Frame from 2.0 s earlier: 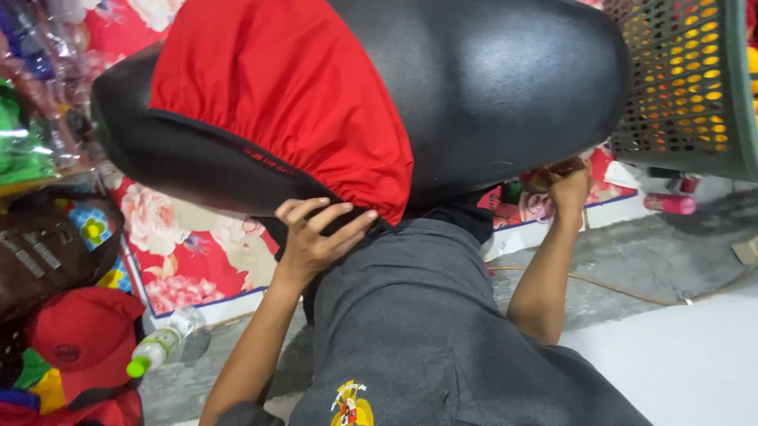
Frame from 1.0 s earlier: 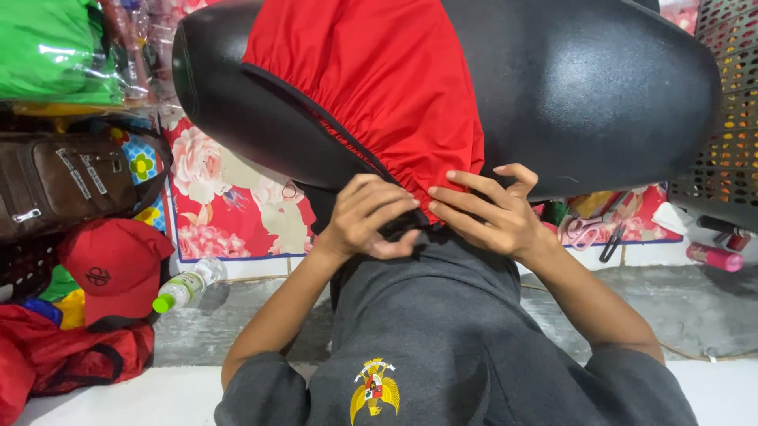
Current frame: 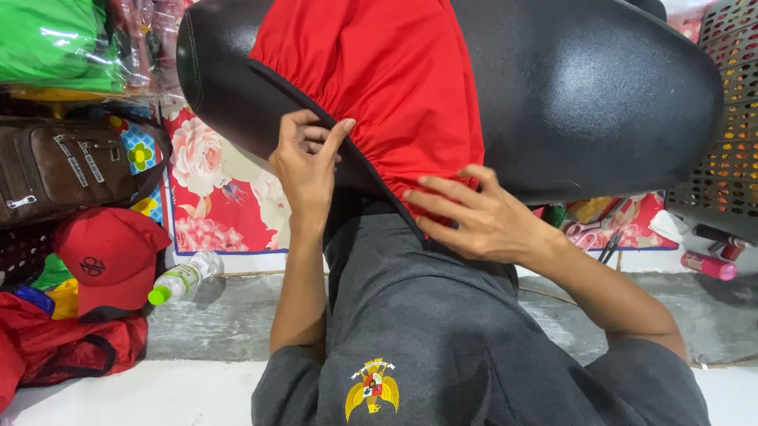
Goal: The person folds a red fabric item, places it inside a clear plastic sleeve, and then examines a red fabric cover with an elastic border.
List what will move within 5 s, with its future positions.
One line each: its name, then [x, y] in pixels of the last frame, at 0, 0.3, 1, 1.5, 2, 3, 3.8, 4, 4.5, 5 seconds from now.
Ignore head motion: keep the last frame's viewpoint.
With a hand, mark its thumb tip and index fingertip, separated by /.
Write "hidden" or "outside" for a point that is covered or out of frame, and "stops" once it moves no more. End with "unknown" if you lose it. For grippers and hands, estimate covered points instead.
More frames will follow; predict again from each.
red fabric cover with black elastic border: [381, 95] [385, 103] [383, 111] [386, 107] [392, 102] [395, 102] [392, 95] [391, 90] [392, 72] [389, 65]
left hand: [348, 119]/[321, 119] [341, 126]/[329, 125] [365, 167]/[344, 173] [364, 158]/[343, 176] [350, 152]/[348, 154] [345, 142]/[317, 123] [334, 162]/[369, 150] [350, 152]/[349, 137] [319, 80]/[308, 126] [319, 76]/[279, 39]
right hand: [424, 225]/[420, 222] [393, 259]/[384, 249] [341, 91]/[349, 95] [429, 118]/[435, 95] [455, 143]/[461, 130] [473, 146]/[465, 139] [473, 145]/[466, 138] [448, 166]/[462, 116] [446, 62]/[474, 69] [444, 44]/[453, 31]

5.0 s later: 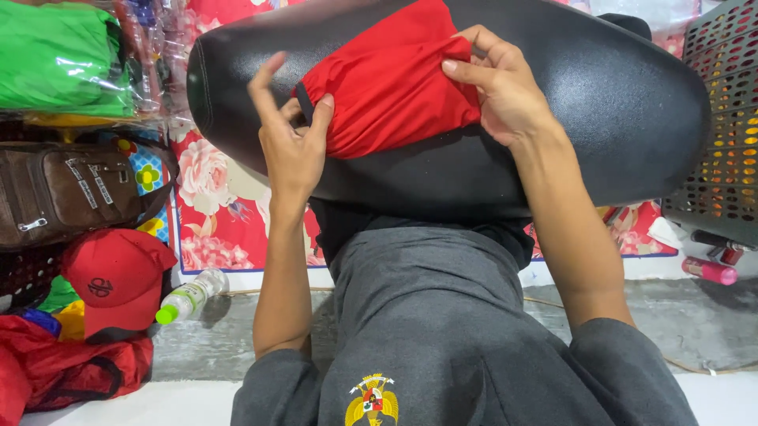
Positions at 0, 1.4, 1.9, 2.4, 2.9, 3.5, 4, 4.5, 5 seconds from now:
red fabric cover with black elastic border: [391, 85] [383, 85] [382, 87] [376, 88] [381, 89] [389, 83] [396, 73] [395, 72] [403, 35]
left hand: [325, 97]/[287, 64] [326, 65]/[316, 80] [355, 119]/[330, 70] [349, 132]/[317, 65] [351, 129]/[318, 65] [352, 127]/[315, 63] [347, 124]/[317, 61] [331, 106]/[273, 98] [387, 112]/[399, 76]
right hand: [442, 66]/[450, 54] [444, 27]/[426, 17] [447, 13]/[427, 9] [440, 22]/[421, 2] [347, 125]/[330, 58] [458, 53]/[463, 52] [338, 152]/[335, 78] [339, 150]/[338, 77] [374, 166]/[397, 84]

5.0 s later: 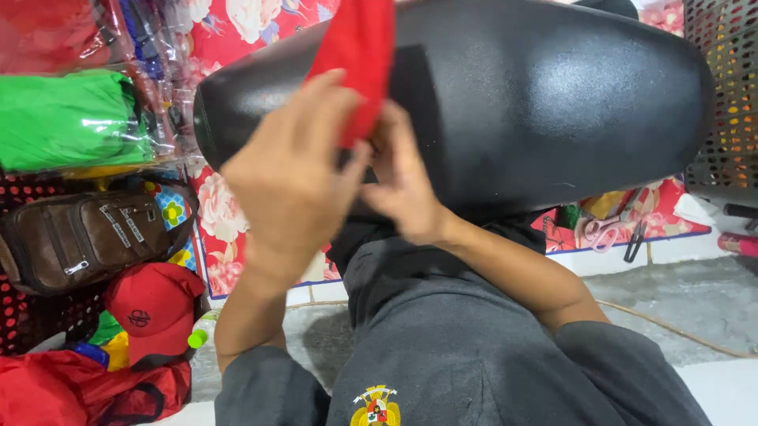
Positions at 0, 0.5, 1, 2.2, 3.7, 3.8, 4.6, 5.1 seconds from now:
red fabric cover with black elastic border: [358, 59] [417, 88] [433, 98] [436, 104] [565, 60] [563, 48] [554, 52] [540, 55]
left hand: [352, 132]/[352, 99] [464, 145]/[486, 112] [434, 154]/[437, 129] [387, 43]/outside unknown
right hand: [354, 182]/[366, 102] [513, 134]/[470, 129] [480, 136]/[469, 119] [477, 150]/[466, 129] [617, 87]/[612, 62] [618, 74]/[615, 49] [599, 119]/[590, 100] [582, 127]/[577, 108]

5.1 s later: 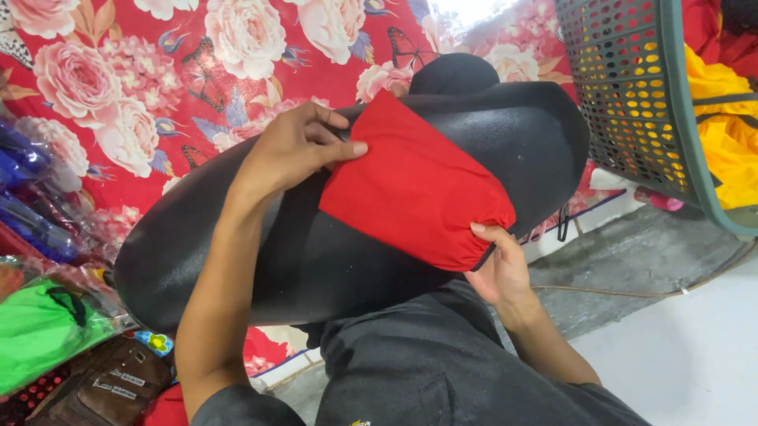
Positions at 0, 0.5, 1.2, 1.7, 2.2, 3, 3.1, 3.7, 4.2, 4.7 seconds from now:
red fabric cover with black elastic border: [415, 183] [420, 199] [416, 240] [413, 230] [412, 194] [404, 205] stops
clear plastic sleeve: hidden hidden outside outside outside [53, 165] [37, 202] [145, 270] [174, 267] [205, 264]
left hand: [363, 148]/[346, 135] [367, 31]/[351, 42] outside outside outside outside outside [16, 289]/[15, 267] [70, 292]/[58, 285] [90, 284]/[79, 276]
right hand: [472, 225]/[468, 190] [488, 224]/[474, 198] [477, 239]/[465, 219] [475, 238]/[482, 238] [480, 213]/[478, 185] [321, 192]/[293, 16] [273, 189]/[251, 126] [225, 244]/[211, 218] [263, 260]/[264, 224] [293, 271]/[302, 268]

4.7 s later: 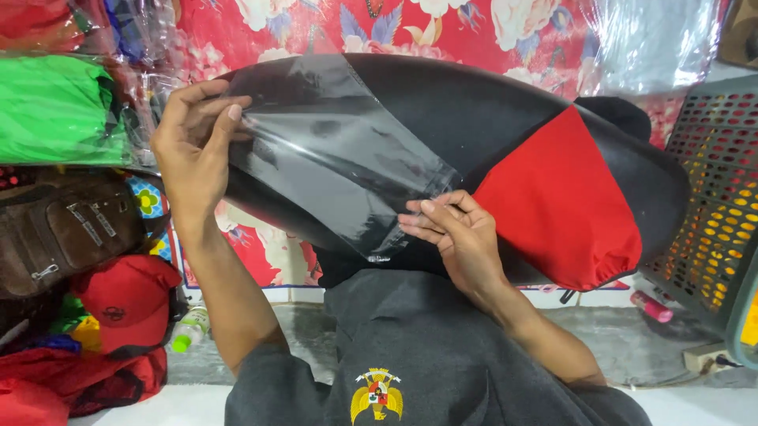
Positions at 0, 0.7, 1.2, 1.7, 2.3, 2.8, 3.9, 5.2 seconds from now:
red fabric cover with black elastic border: [563, 201] [563, 201] [563, 201] [563, 201] [563, 201] [563, 201] [571, 209] [571, 216]
clear plastic sleeve: [343, 154] [360, 153] [365, 136] [352, 132] [359, 131] [379, 125] [368, 126] [368, 126]
left hand: [235, 105]/[225, 89] [264, 91]/[250, 66] [390, 195]/[374, 140] [426, 214]/[418, 166] [419, 191]/[432, 179] [422, 174]/[430, 168] [550, 182]/[524, 142] [543, 225]/[552, 194]
right hand: [426, 208]/[432, 210] [437, 204]/[422, 193] [443, 190]/[418, 159] [450, 203]/[421, 151] [427, 198]/[426, 153] [565, 225]/[575, 210] [561, 267]/[610, 244] [578, 271]/[610, 250]

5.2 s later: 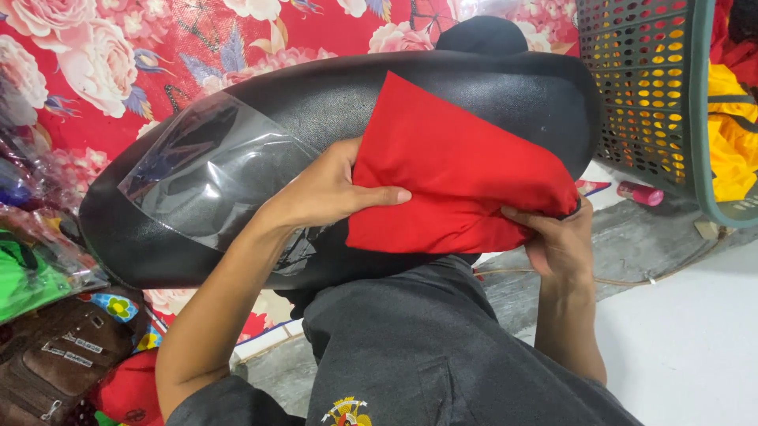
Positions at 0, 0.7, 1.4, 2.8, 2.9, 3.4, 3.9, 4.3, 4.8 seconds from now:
red fabric cover with black elastic border: [456, 172] [440, 202] [477, 178] [391, 221] [393, 218] [384, 198] [356, 233] [350, 218] [327, 228]
clear plastic sleeve: [219, 175] [219, 175] [230, 181] [218, 187] [219, 184] [208, 185] [204, 194] [200, 203] [205, 216]
left hand: [410, 203]/[416, 164] [379, 174]/[383, 180] [331, 234]/[307, 225] [273, 231]/[273, 228] [276, 233]/[275, 229] [272, 237]/[268, 239] [266, 217]/[263, 222] [283, 234]/[279, 237] [306, 228]/[303, 231]
right hand: [503, 214]/[527, 179] [506, 203]/[514, 178] [537, 193]/[525, 170] [448, 248]/[456, 251] [451, 241]/[458, 247] [441, 221]/[445, 234] [402, 254]/[413, 259] [404, 240]/[411, 249] [377, 228]/[379, 251]

